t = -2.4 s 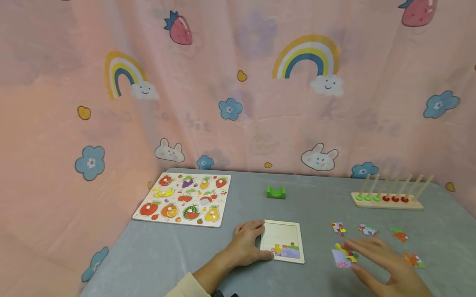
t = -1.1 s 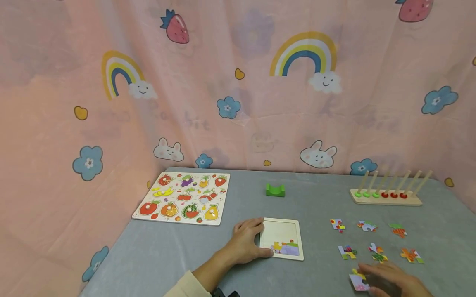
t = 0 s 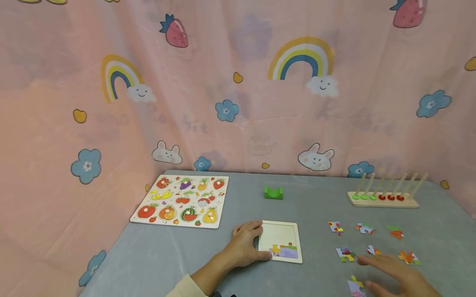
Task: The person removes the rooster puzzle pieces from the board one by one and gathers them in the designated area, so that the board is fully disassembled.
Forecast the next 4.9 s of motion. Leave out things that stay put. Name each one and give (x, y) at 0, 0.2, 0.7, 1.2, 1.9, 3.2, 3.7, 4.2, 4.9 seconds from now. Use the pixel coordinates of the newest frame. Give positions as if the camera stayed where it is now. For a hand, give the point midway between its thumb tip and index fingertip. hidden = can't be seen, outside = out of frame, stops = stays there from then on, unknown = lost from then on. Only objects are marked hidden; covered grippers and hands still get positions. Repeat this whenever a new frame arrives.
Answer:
yellow and lilac jigsaw edge piece: (276, 251) (276, 251) (276, 251) (276, 251) (276, 251) (276, 251) (276, 250) (279, 250) (290, 242)
right hand: (365, 269) (357, 260) (326, 242) (294, 228) (286, 234) (291, 248) (288, 247) (285, 250) (298, 242)

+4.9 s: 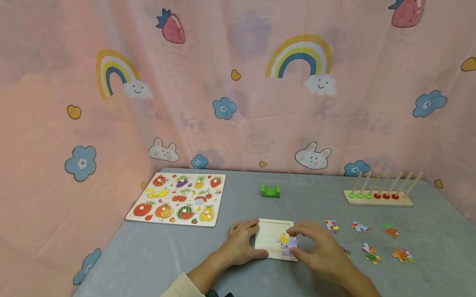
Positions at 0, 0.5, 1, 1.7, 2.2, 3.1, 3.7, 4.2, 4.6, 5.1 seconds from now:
yellow and lilac jigsaw edge piece: (286, 241) (308, 241) (329, 248) (357, 263) (378, 274) (384, 282) stops
right hand: (294, 240) (315, 240) (333, 247) (361, 260) (380, 268) (385, 277) (386, 273) (386, 258) (369, 246) (339, 236)

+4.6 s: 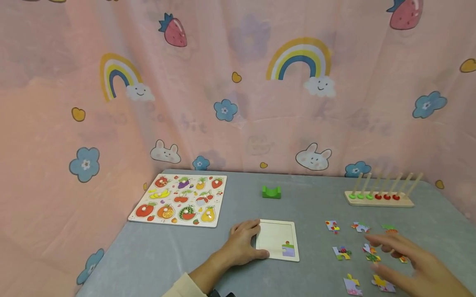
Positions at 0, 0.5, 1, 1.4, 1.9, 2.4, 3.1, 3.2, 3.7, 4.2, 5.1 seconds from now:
lilac and green jigsaw corner piece: (288, 250) (288, 250) (288, 250) (288, 250) (288, 250) (288, 250) (288, 248) (288, 247) (287, 248) (287, 246) (302, 234)
right hand: (370, 246) (339, 236) (312, 229) (298, 225) (290, 232) (290, 243) (290, 246) (289, 246) (291, 246) (291, 242) (308, 231)

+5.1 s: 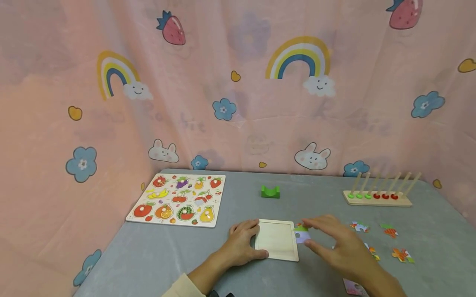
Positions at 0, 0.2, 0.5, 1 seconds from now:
lilac and green jigsaw corner piece: (301, 234) (309, 234) (323, 234) hidden
right hand: (308, 231) (315, 231) (330, 233) unknown

